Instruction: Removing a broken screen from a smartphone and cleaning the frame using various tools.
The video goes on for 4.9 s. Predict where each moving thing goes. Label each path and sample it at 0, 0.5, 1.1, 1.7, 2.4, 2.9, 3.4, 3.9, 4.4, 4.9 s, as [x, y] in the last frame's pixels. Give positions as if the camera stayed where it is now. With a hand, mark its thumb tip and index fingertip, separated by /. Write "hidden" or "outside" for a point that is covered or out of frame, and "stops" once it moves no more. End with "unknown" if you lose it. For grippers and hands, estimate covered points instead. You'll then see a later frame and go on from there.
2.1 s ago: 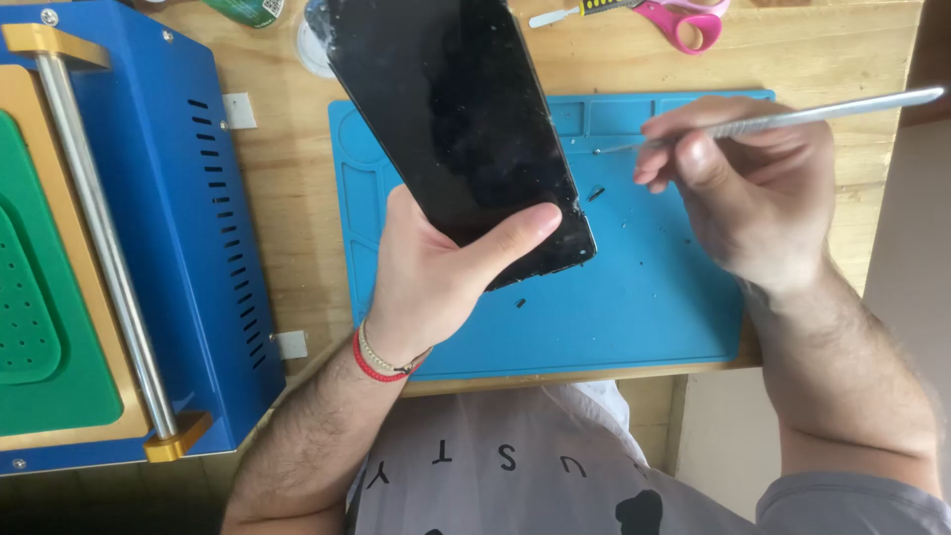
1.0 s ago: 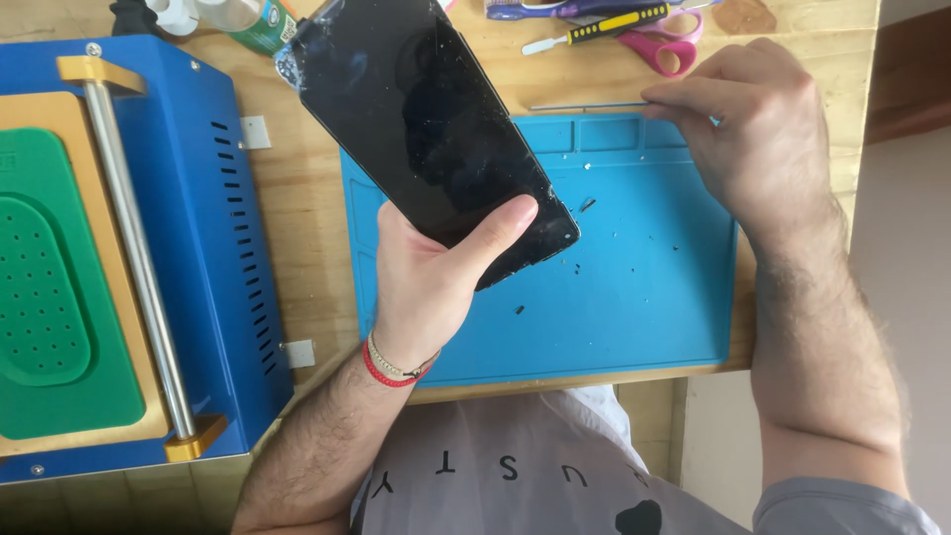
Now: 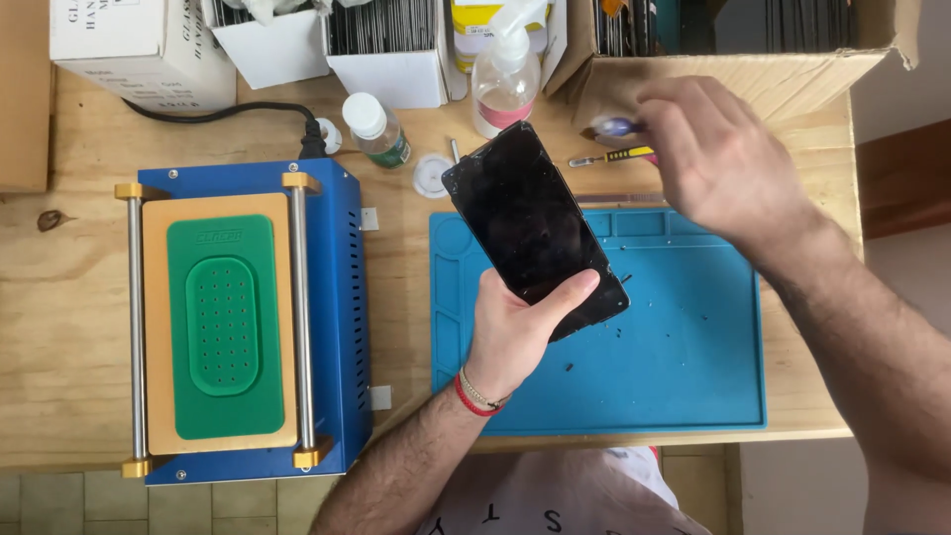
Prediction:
cracked black phone screen: [533, 230] [538, 230] [543, 229] [551, 226] [567, 233] [563, 231] [570, 230] [564, 229] [544, 224] [547, 226]
purple toothbrush: [624, 128] [732, 248] [684, 245] [708, 228] [729, 242] [759, 229] [748, 231] [740, 238] [748, 236] [750, 228]
left hand: [594, 276]/[588, 274] [602, 280]/[598, 274] [607, 285]/[602, 285] [612, 286]/[608, 291] [624, 297]/[600, 321] [626, 300]/[602, 309] [630, 302]/[613, 310] [623, 295]/[588, 315] [609, 288]/[587, 312] [612, 288]/[607, 288]
right hand: [652, 114]/[654, 115] [714, 243]/[704, 236] [670, 261]/[649, 271] [689, 252]/[667, 259] [678, 270]/[667, 277] [739, 258]/[715, 263] [694, 264]/[675, 279] [688, 273]/[666, 284] [713, 246]/[690, 268] [694, 272]/[667, 271]

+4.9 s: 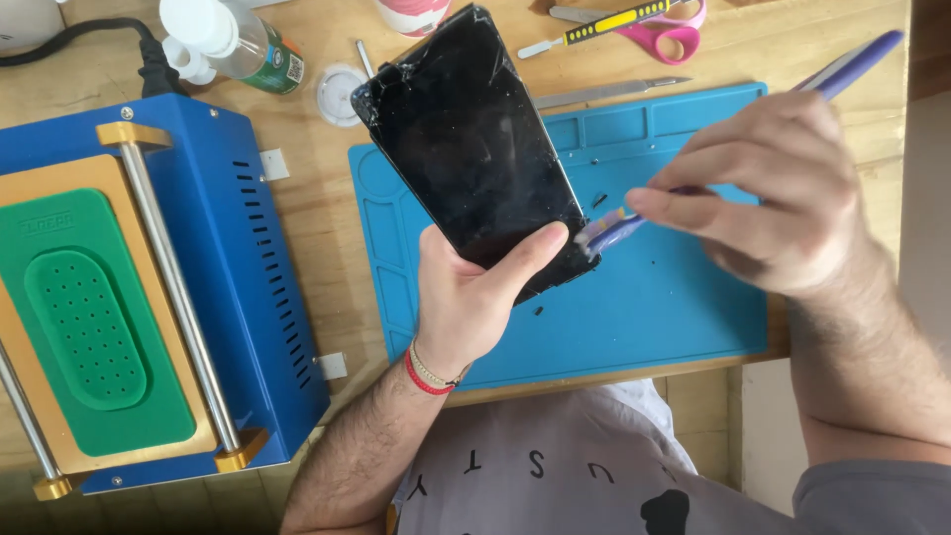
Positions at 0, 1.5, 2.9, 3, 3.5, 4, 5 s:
cracked black phone screen: [473, 155] [467, 160] [618, 242] [621, 244] [573, 290] [576, 297] [559, 287]
purple toothbrush: [739, 144] [765, 128] [831, 160] [826, 157] [815, 168] [832, 133] [727, 166]
left hand: [563, 230]/[559, 228] [562, 235]/[551, 238] [645, 322]/[597, 325] [648, 323]/[592, 328] [607, 267]/[530, 309] [608, 271]/[585, 294] [589, 261]/[578, 278]
right hand: [671, 199]/[636, 199] [736, 121]/[684, 159] [699, 204]/[707, 192] [696, 203]/[710, 200] [769, 247]/[704, 146] [740, 206]/[733, 158] [657, 243]/[658, 202]

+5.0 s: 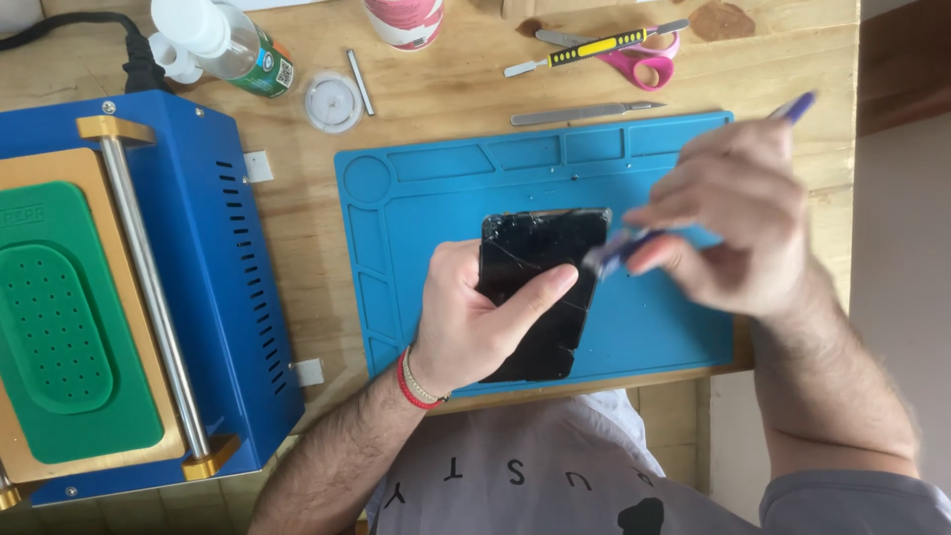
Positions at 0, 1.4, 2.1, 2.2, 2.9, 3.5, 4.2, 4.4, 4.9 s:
cracked black phone screen: [541, 294] [498, 265] [497, 271] [504, 272] [518, 216] [633, 387] [564, 307] [552, 299] [546, 303]
purple toothbrush: [698, 186] [623, 243] [682, 176] [621, 249] [725, 208] [712, 254] [695, 188] [679, 219] [713, 197]
left hand: [570, 270]/[560, 287] [519, 234]/[513, 252] [527, 244]/[509, 278] [533, 243]/[513, 279] [463, 252]/[492, 203] [535, 234]/[622, 297] [588, 274]/[605, 246] [576, 262]/[590, 231] [567, 264]/[575, 234]
right hand: [634, 255]/[635, 217] [597, 301]/[597, 282] [640, 222]/[643, 210] [595, 293]/[604, 276] [626, 249]/[632, 254] [667, 322]/[652, 323] [701, 195]/[719, 167] [656, 227]/[655, 221] [650, 209]/[656, 218]

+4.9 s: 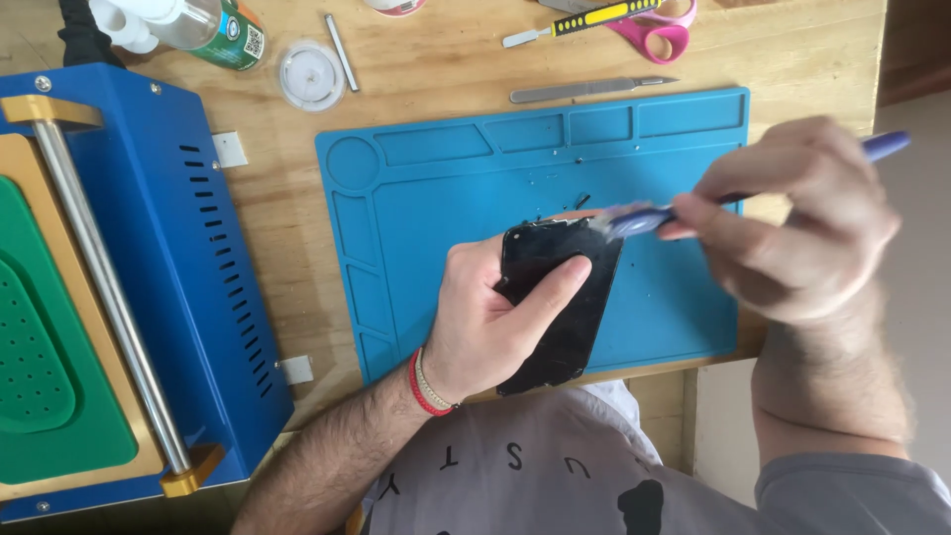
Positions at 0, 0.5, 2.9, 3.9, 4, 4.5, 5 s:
cracked black phone screen: [557, 305] [582, 315] hidden [631, 115] [626, 107] [453, 130] [422, 114]
purple toothbrush: [743, 189] [779, 174] hidden [785, 113] [780, 127] [761, 201] [805, 89]
left hand: [582, 263]/[589, 228] [612, 282]/[629, 246] [122, 472]/[87, 470] [608, 190]/[614, 167] [597, 182]/[605, 170] [566, 208]/[543, 92] [538, 156]/[520, 100]
right hand: [671, 201]/[677, 211] [728, 162]/[699, 187] unknown

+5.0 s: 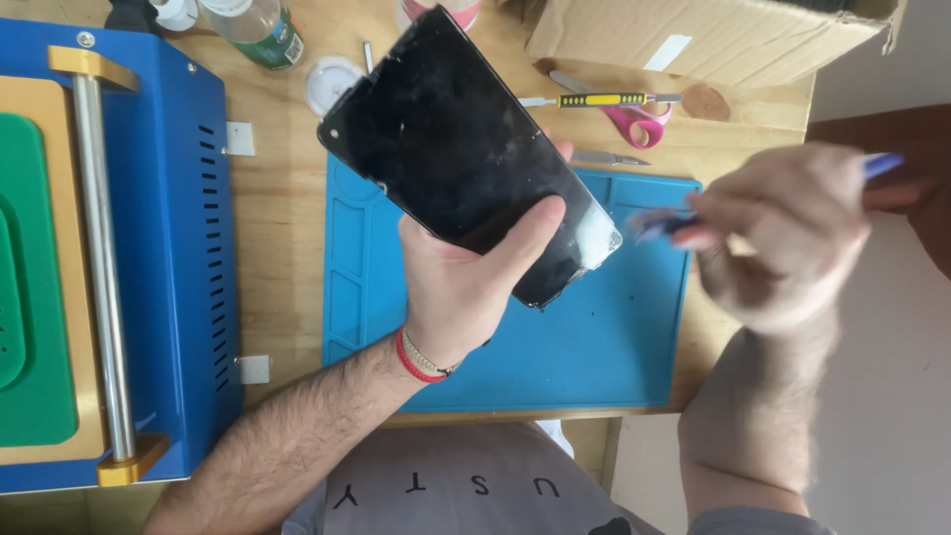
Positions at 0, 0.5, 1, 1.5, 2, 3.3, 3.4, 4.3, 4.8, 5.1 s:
cracked black phone screen: [468, 156] [477, 159] [533, 177] [526, 192] [540, 213] [597, 295] [600, 304] [578, 290] stops
purple toothbrush: [758, 199] [729, 229] [788, 181] [711, 231] [693, 244] [709, 220] [780, 179] [692, 237] [695, 257] [716, 262]
left hand: [560, 210]/[551, 162] [563, 208]/[545, 158] [596, 231]/[586, 162] [430, 157]/[582, 153] [463, 161]/[597, 170] [546, 220]/[625, 244] [536, 218]/[652, 303] [584, 237]/[618, 273] [587, 247]/[605, 285] [582, 243]/[623, 274]
right hand: [668, 246]/[681, 218] [630, 271]/[650, 250] [767, 198]/[754, 172] [625, 292]/[655, 263] [613, 315]/[645, 303] [538, 337]/[697, 165] [577, 286]/[805, 115] [632, 240]/[632, 244] [641, 249]/[626, 264] [664, 250]/[633, 265]

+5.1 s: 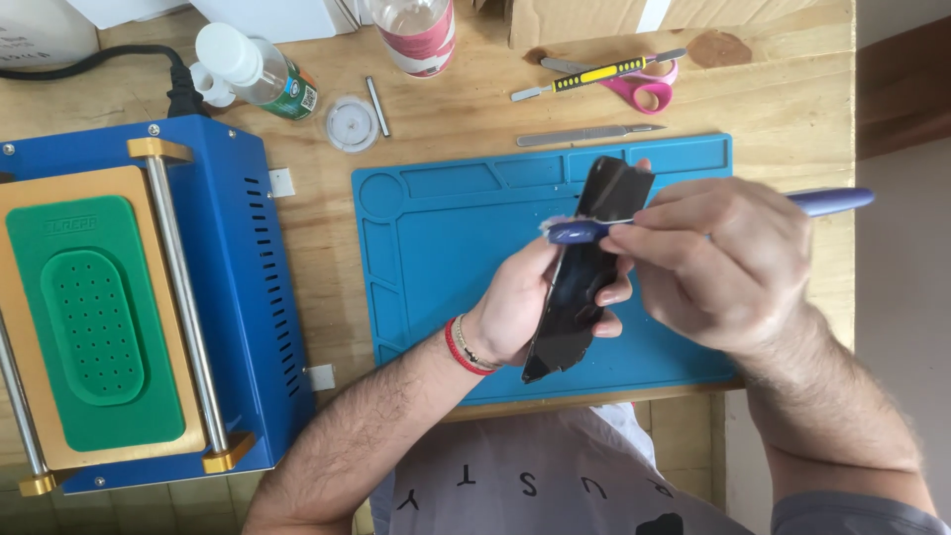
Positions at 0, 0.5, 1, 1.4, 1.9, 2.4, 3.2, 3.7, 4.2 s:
cracked black phone screen: [585, 269] [605, 283] [616, 301] [618, 309] [613, 298] [585, 262] [553, 104] [494, 141] [524, 144]
purple toothbrush: [706, 215] [909, 183] [834, 133] [783, 127] [814, 119] [795, 146] [724, 202] [713, 222] [730, 223]
left hand: [583, 222]/[628, 246] [580, 223]/[684, 197] [579, 247]/[710, 219] [580, 259]/[719, 243] [577, 251]/[701, 228] [566, 218]/[648, 225] [595, 254]/[596, 154] [553, 207]/[515, 261] [562, 218]/[541, 266]
right hand: [650, 213]/[622, 234] [947, 194]/[863, 140] [746, 158]/[778, 126] [723, 165]/[737, 142] [706, 106]/[750, 122] [691, 124]/[700, 110] [663, 188]/[697, 166] [621, 207]/[626, 217] [621, 214]/[636, 213]

